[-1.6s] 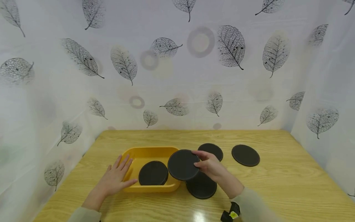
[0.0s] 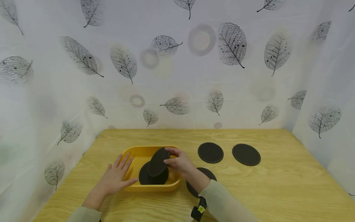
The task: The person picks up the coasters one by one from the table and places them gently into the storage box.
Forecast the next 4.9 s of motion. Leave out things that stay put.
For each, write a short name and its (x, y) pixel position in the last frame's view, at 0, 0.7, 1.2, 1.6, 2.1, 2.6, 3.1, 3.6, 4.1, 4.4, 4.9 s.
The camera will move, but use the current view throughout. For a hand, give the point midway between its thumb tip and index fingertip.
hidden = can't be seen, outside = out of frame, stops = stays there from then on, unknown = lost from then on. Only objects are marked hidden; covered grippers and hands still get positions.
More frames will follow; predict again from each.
black round coaster: (159, 162) (150, 173) stops
right hand: (164, 155) (162, 156) (168, 156) (176, 157) (195, 162) (207, 166) (206, 166) (201, 172) (201, 179) (201, 182) (203, 184)

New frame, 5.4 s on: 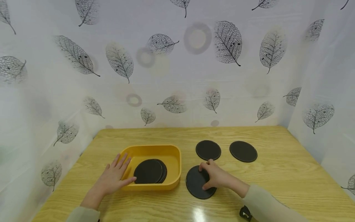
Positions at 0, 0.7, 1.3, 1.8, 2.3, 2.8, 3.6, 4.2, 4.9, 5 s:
black round coaster: (201, 182) (204, 183) (208, 180) (207, 177) (205, 167) (196, 160) (167, 161) (158, 163) (155, 163) (154, 165)
right hand: (200, 181) (207, 173) (213, 170) (215, 169) (214, 160) (205, 154) (176, 154) (165, 156) (161, 155) (161, 155)

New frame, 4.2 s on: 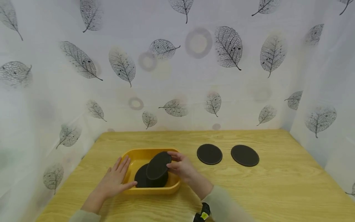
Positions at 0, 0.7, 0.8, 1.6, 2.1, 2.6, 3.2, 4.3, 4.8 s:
black round coaster: (159, 166) (156, 166) (155, 168) (153, 174) stops
right hand: (166, 159) (162, 158) (163, 158) (190, 150) (230, 144) (251, 142) (250, 149) (248, 158) (246, 159)

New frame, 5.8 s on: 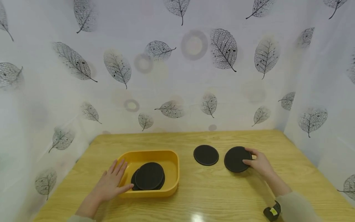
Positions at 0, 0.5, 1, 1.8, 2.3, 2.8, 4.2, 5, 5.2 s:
black round coaster: (238, 160) (231, 157) (213, 159) (170, 163) (154, 165) (150, 168) (151, 175) stops
right hand: (244, 155) (240, 153) (221, 154) (179, 156) (161, 160) (156, 162) (163, 159) (206, 142) (212, 142)

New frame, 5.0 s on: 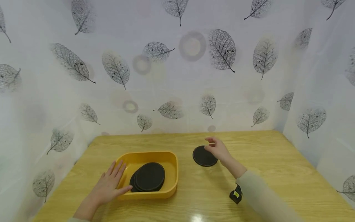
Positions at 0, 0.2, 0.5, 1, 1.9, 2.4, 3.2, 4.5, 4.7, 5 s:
black round coaster: (205, 156) (205, 156) (205, 156) (205, 156) (201, 161) (202, 162) (201, 162) (154, 163) (149, 165) (147, 168)
right hand: (205, 143) (211, 142) (210, 150) (207, 155) (203, 161) (204, 163) (207, 156) (164, 158) (158, 159) (154, 160)

